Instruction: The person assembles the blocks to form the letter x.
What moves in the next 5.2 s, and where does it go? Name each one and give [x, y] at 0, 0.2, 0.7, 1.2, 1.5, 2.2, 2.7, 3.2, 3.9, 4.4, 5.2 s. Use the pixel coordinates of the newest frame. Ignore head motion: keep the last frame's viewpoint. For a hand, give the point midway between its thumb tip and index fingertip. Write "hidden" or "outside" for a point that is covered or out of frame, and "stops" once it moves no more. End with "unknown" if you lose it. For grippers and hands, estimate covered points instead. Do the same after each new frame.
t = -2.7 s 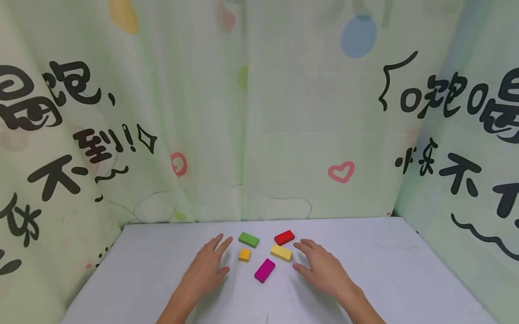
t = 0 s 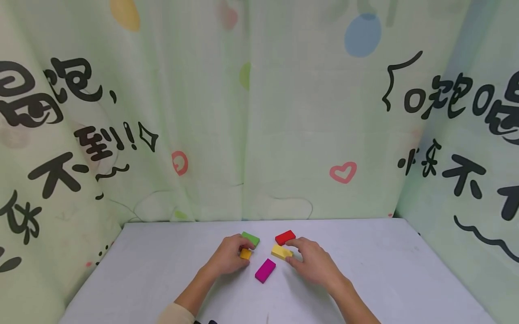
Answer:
small orange-yellow square block: [246, 255] [245, 254] [245, 255] [244, 257] [243, 260] [250, 270] [260, 282] [268, 293] [271, 300] stops
left hand: [259, 254] [259, 254] [259, 255] [257, 257] [257, 260] [264, 272] [274, 284] [281, 296] [283, 303] stops
right hand: [292, 251] [292, 251] [292, 251] [291, 252] [290, 252] [289, 253] [287, 254] [286, 256] [282, 256] stops

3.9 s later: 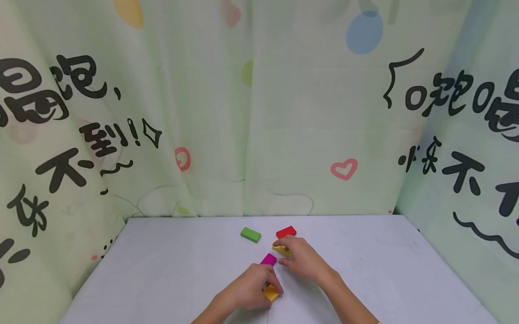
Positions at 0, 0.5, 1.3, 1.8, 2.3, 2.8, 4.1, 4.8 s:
left hand: [284, 297] [283, 297] [284, 297] [279, 292] [273, 298] [274, 308] [277, 315] [277, 315]
right hand: [283, 251] [281, 252] [281, 254] [280, 253] [279, 254] [276, 257] [270, 262] [271, 264]

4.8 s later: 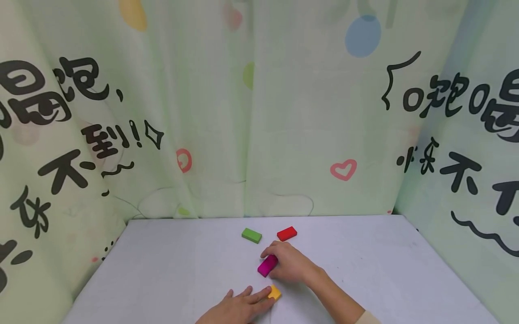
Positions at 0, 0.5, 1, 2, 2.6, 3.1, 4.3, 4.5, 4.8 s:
magenta rectangular block: [268, 265] [267, 265] [267, 265] [267, 266] [269, 266] [273, 268] [288, 282] [292, 288] [293, 295]
right hand: [272, 265] [270, 268] [269, 267] [271, 268] [272, 267] [275, 265] [290, 279] [293, 285] [294, 293]

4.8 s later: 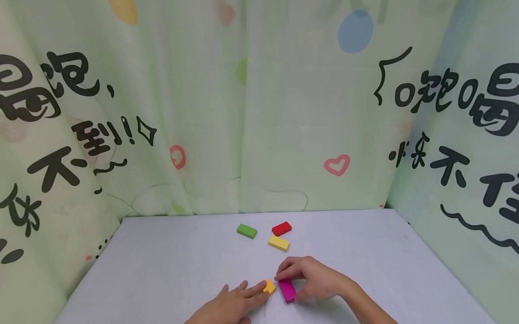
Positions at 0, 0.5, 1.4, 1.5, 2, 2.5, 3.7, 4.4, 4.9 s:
magenta rectangular block: [287, 289] [288, 298] [287, 303] [287, 303] [283, 305] stops
right hand: [289, 287] [292, 295] [291, 300] [290, 300] [288, 300] stops

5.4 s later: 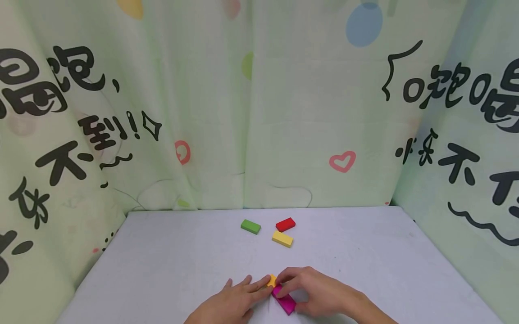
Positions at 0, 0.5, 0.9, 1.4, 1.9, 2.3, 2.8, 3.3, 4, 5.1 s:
left hand: [272, 299] [270, 296] [267, 293] [264, 289] unknown

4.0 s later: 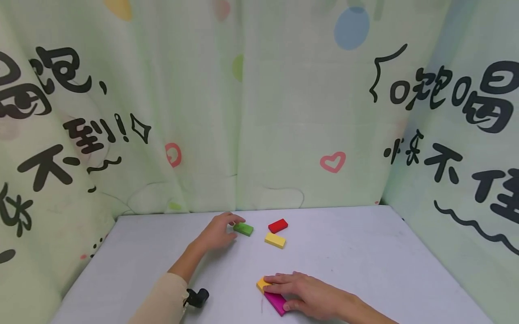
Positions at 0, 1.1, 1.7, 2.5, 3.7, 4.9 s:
green rectangular block: [243, 229] [244, 228] [245, 229] [243, 233] [241, 246] [244, 277]
left hand: [248, 227] [256, 226] [256, 227] [254, 232] [253, 247] [256, 276]

